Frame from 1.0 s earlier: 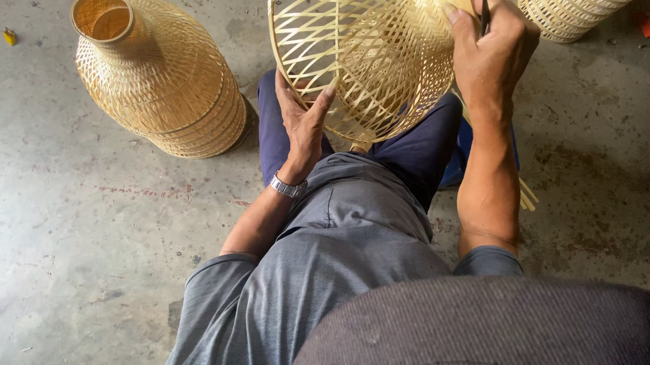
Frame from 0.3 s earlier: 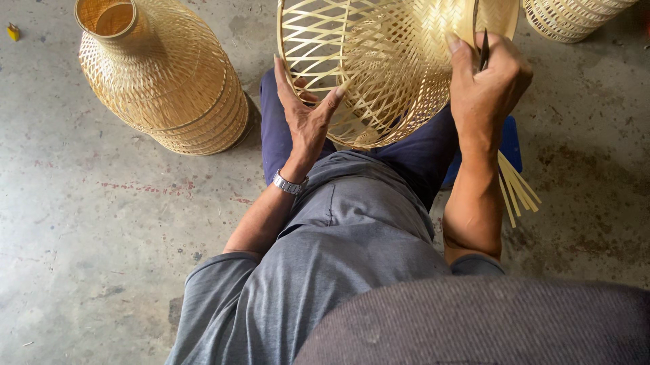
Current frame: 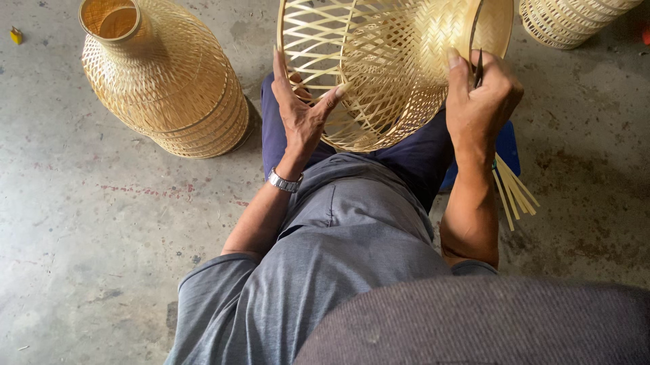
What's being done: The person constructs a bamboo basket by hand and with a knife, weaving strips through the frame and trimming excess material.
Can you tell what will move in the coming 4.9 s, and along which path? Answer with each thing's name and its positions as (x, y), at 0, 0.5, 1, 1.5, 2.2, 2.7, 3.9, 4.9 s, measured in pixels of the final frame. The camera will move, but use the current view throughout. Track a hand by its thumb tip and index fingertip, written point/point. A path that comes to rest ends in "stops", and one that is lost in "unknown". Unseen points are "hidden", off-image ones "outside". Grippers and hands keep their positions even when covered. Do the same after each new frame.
left hand: (344, 90)/(275, 51) (328, 62)/outside (327, 92)/outside (321, 98)/(284, 4) (252, 108)/(285, 71) (267, 119)/(313, 90) (275, 127)/(316, 95) (275, 125)/(318, 91)
right hand: (458, 53)/(461, 63) (443, 134)/(440, 138) (431, 175)/(433, 183) (445, 168)/(485, 151) (460, 85)/(473, 80) (451, 76)/(456, 62) (340, 128)/(346, 109) (346, 128)/(348, 108)

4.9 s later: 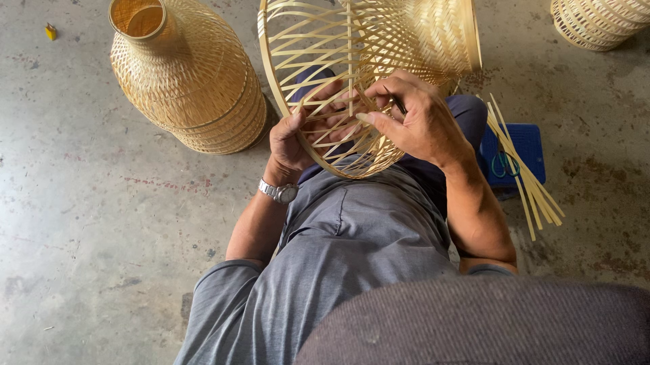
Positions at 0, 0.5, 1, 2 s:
right hand: (366, 118)/(369, 97) (376, 111)/(383, 98) (373, 115)/(380, 99) (367, 117)/(373, 100)

